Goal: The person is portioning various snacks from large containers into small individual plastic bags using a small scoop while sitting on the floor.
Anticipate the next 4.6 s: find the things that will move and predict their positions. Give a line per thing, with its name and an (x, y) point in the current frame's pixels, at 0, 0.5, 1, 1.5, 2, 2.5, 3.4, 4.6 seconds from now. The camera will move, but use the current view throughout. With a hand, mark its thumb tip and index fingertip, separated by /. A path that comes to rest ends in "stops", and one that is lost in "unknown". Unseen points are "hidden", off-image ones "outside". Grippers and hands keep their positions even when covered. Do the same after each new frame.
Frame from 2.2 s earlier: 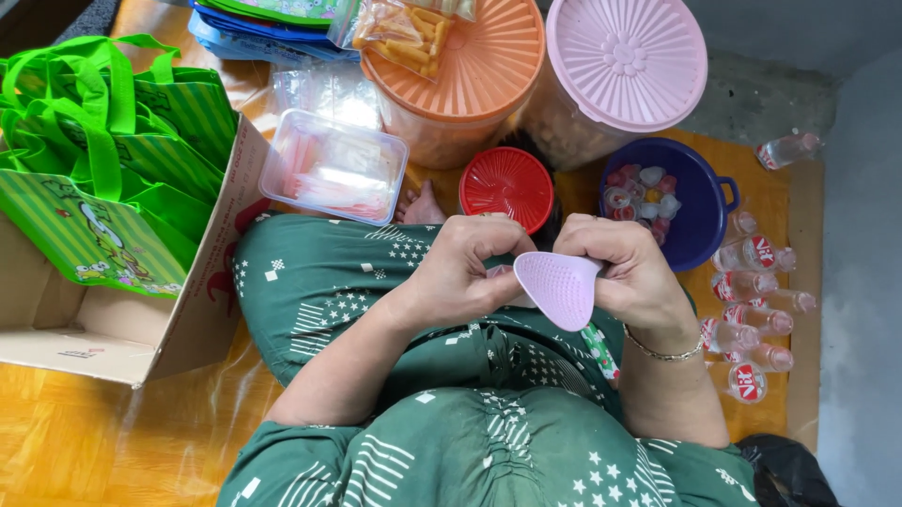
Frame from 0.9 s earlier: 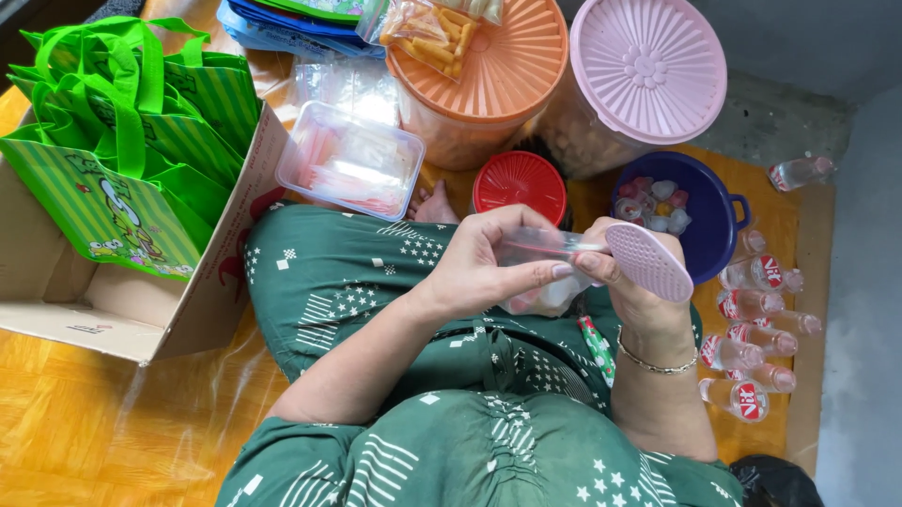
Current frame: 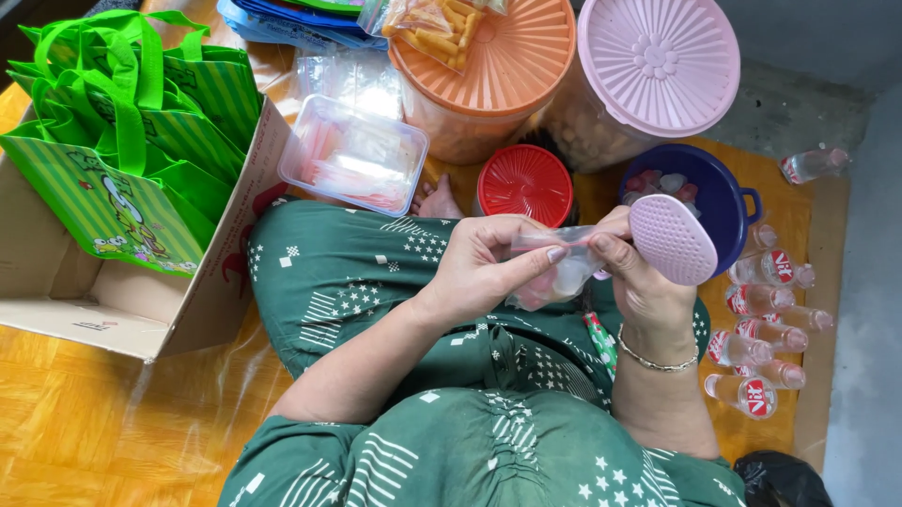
lilac plastic scoop: (671, 242) (671, 198) (584, 88) (509, 6) (543, 0) (563, 161) (599, 222) (605, 225)
small clear bag of jelly cups: (554, 269) (559, 249) (517, 121) (477, 59) stops
left hand: (559, 255)/(562, 251) (557, 249)/(555, 217) (502, 80)/(497, 88) (444, 39)/(434, 18) (436, 29)/(425, 11) (391, 156)/(362, 140) (377, 149)/(369, 158) (343, 111)/(334, 127)
right hand: (594, 234)/(586, 240) (599, 213)/(591, 225) (560, 109)/(551, 111) (494, 36)/(501, 38) (531, 39)/(540, 23) (547, 169)/(547, 165) (591, 240)/(595, 236) (607, 242)/(603, 230)

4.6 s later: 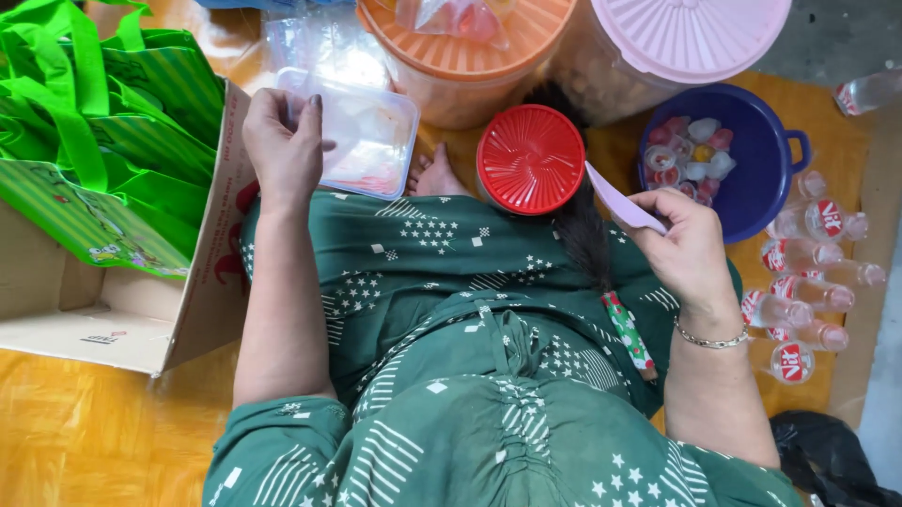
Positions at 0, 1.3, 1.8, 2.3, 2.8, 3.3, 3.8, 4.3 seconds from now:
lilac plastic scoop: (620, 203) (558, 226) (538, 227) (532, 206) (504, 215) (463, 243) (515, 167) (476, 205)
small clear zip bag for cookies: (313, 124) (511, 252) (529, 254) (517, 246) (509, 224) (503, 206) (436, 196) (414, 193)
left hand: (313, 97)/(305, 117) (553, 309)/(532, 194) (517, 228)/(516, 246) (527, 239)/(498, 197) (526, 233)/(515, 194) (513, 238)/(500, 187) (457, 214)/(435, 185) (440, 205)/(419, 178)
right hand: (622, 222)/(618, 209) (525, 262)/(544, 254) (511, 257)/(536, 258) (548, 222)/(556, 224) (512, 216)/(539, 206) (498, 241)/(484, 233) (531, 193)/(541, 172) (511, 206)/(513, 207)

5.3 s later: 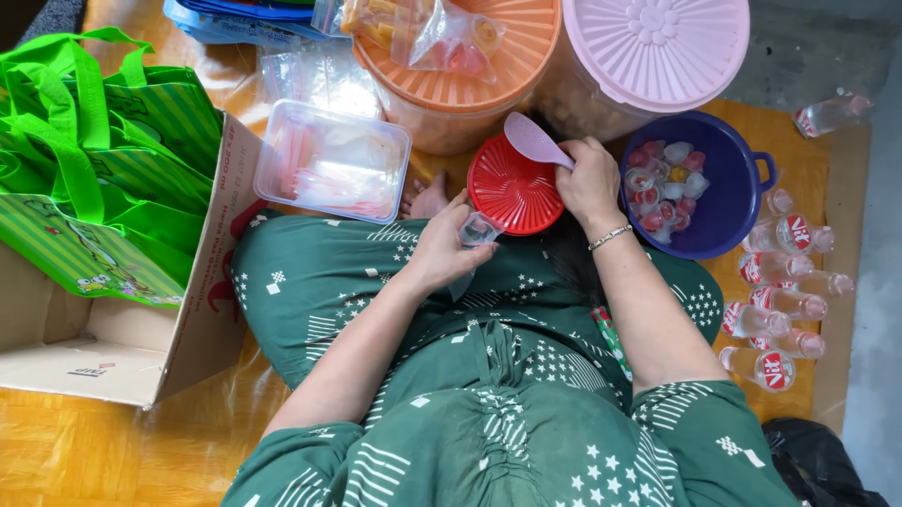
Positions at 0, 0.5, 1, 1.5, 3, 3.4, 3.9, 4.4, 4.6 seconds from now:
lilac plastic scoop: (536, 141) (496, 152) (500, 152) (491, 231) (585, 158) (829, 100) (696, 132) (520, 174) (514, 171)
small clear zip bag for cookies: (476, 234) (477, 233) (475, 231) (447, 224) (499, 209) (476, 214) (454, 222) (439, 226) (443, 227)
red round lid: (516, 183) (516, 183) (516, 183) (516, 183) (530, 184) (676, 93) (665, 45) stops
left hand: (498, 250)/(482, 224) (503, 244)/(489, 222) (496, 239)/(481, 219) (475, 227)/(459, 209) (517, 209)/(499, 194) (507, 216)/(485, 198) (486, 236)/(451, 215) (471, 239)/(439, 213) (473, 237)/(444, 213)
right hand: (562, 161)/(556, 147) (526, 160)/(520, 129) (533, 161)/(532, 136) (513, 242)/(513, 226) (576, 186)/(580, 182) (730, 128)/(737, 140) (680, 150)/(690, 146) (542, 177)/(548, 181) (535, 180)/(543, 181)

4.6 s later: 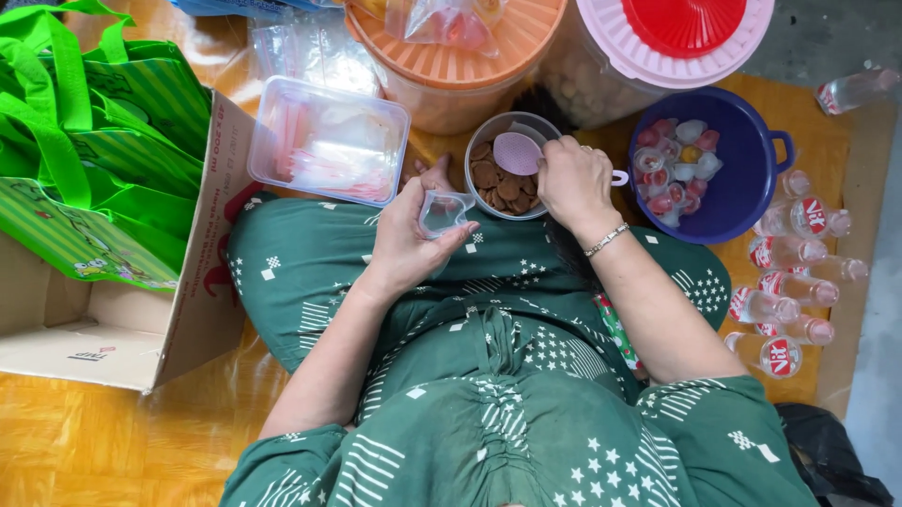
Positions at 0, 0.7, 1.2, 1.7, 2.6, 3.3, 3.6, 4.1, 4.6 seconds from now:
lilac plastic scoop: (520, 154) (509, 180) (543, 161) (580, 167) (633, 216) (546, 217) (543, 227) (533, 223) (561, 191)
small clear zip bag for cookies: (444, 214) (452, 216) (447, 203) (462, 207) (477, 226) (474, 236) (476, 236) (480, 235) (474, 196)
small clear cookie jar: (514, 166) (514, 166) (514, 166) (514, 171) (541, 166) (528, 180) (527, 181) (521, 187) (521, 172)
round brown cookie: hidden hidden hidden hidden hidden hidden hidden (505, 227) (536, 193)
left hand: (476, 224)/(446, 198) (487, 221)/(459, 193) (481, 201)/(456, 191) (475, 192)/(460, 175) (490, 208)/(475, 171) (490, 224)/(475, 207) (494, 222)/(479, 208) (492, 221)/(475, 209) (488, 190)/(472, 185)
right hand: (542, 162)/(550, 163) (532, 177)/(539, 177) (568, 171)/(573, 165) (609, 188)/(608, 176) (674, 248)/(675, 243) (582, 239)/(580, 232) (578, 247)/(577, 238) (558, 234)/(558, 227) (592, 206)/(589, 201)

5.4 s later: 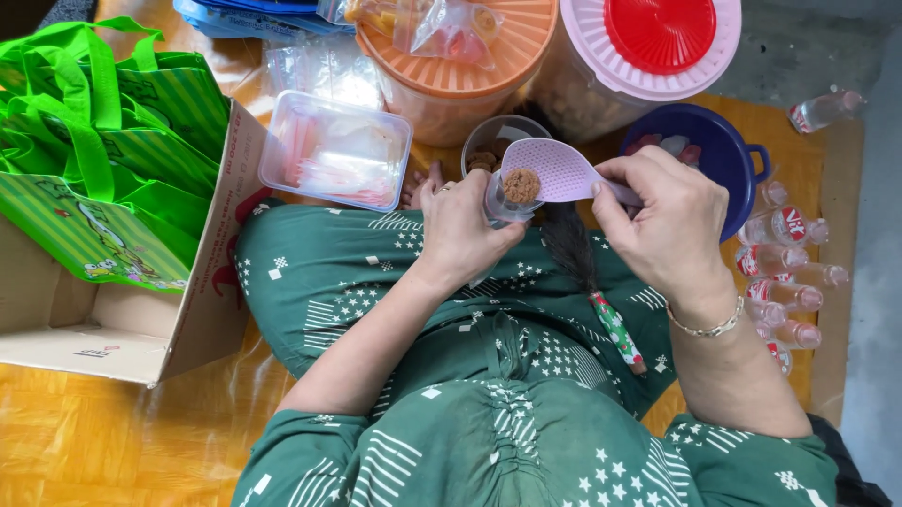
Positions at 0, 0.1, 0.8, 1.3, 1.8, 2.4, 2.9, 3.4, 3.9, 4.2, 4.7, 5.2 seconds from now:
lilac plastic scoop: (554, 172) (546, 175) (539, 192) (610, 195) (630, 211) (514, 237) (549, 153) (524, 169) (506, 170) (506, 183) (531, 169) (537, 191)
small clear zip bag for cookies: (507, 201) (507, 201) (530, 208) (551, 216) (565, 225) (496, 211) (456, 202) (451, 198) (458, 199) (460, 199) (464, 200) (492, 217)
round brown cookie: (520, 186) (513, 192) (517, 207) (519, 217) (528, 246) hidden hidden hidden hidden hidden hidden hidden
round brown cookie: hidden hidden hidden hidden hidden hidden hidden hidden hidden (487, 192) (508, 171) (509, 200)
left hand: (520, 227)/(492, 199) (520, 224)/(493, 193) (568, 227)/(537, 178) (512, 243)/(515, 218) (534, 231)/(530, 228) (544, 280)/(505, 164) (479, 226)/(450, 182) (478, 212)/(454, 173) (485, 212)/(461, 174) (487, 211)/(464, 178) (487, 214)/(460, 183) (509, 237)/(482, 218)
right hand: (595, 180)/(599, 173) (590, 184)/(591, 181) (550, 214)/(554, 196) (635, 214)/(615, 195) (611, 217)/(625, 210) (562, 242)/(539, 235) (578, 162)/(580, 161) (548, 182)/(548, 169) (530, 186)/(531, 173) (532, 192)/(531, 182) (564, 181)/(560, 167) (582, 196)/(572, 182)

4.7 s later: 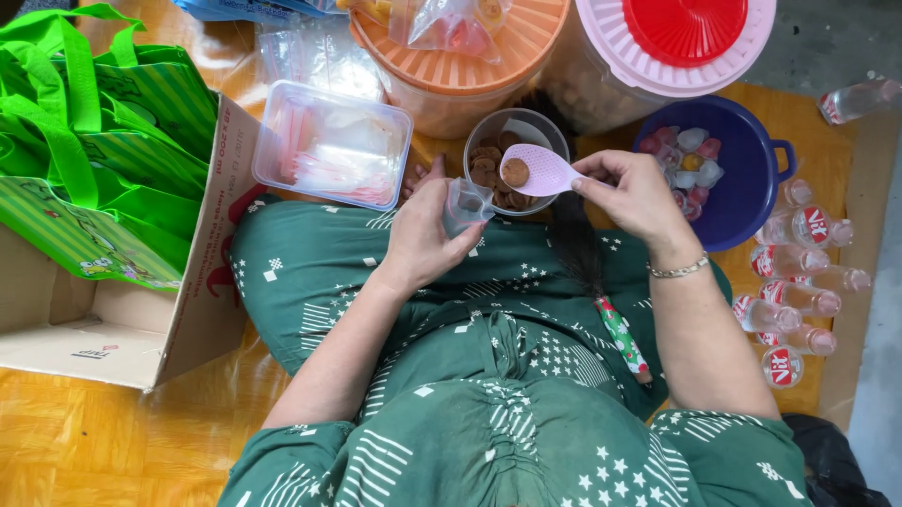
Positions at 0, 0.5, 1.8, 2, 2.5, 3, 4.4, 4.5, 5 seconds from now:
lilac plastic scoop: (540, 170) (545, 202) (630, 171) (639, 186) (570, 212) (629, 177) (515, 204) (502, 212) (460, 231)
small clear zip bag for cookies: (467, 207) (496, 224) (542, 196) (546, 201) (524, 181) (548, 197) (528, 237) (522, 195) (520, 192)
round brown cookie: hidden hidden (533, 225) (533, 235) (523, 234) (515, 233) hidden hidden hidden
round brown cookie: (514, 172) (514, 211) (560, 232) (554, 253) (550, 252) (546, 251) hidden hidden hidden
left hand: (491, 223)/(463, 189) (513, 247)/(485, 225) (548, 252)/(547, 192) (548, 239)/(558, 210) (554, 229)/(547, 209) (542, 251)/(534, 218) (520, 261)/(506, 188) (523, 262)/(500, 167) (532, 242)/(510, 176)
right hand: (575, 184)/(571, 169) (593, 209)/(583, 193) (563, 206)/(566, 201) (567, 203)/(573, 188) (550, 246)/(554, 225) (569, 206)/(579, 205) (549, 215)/(546, 208) (541, 215)/(537, 209) (522, 221)/(522, 221)

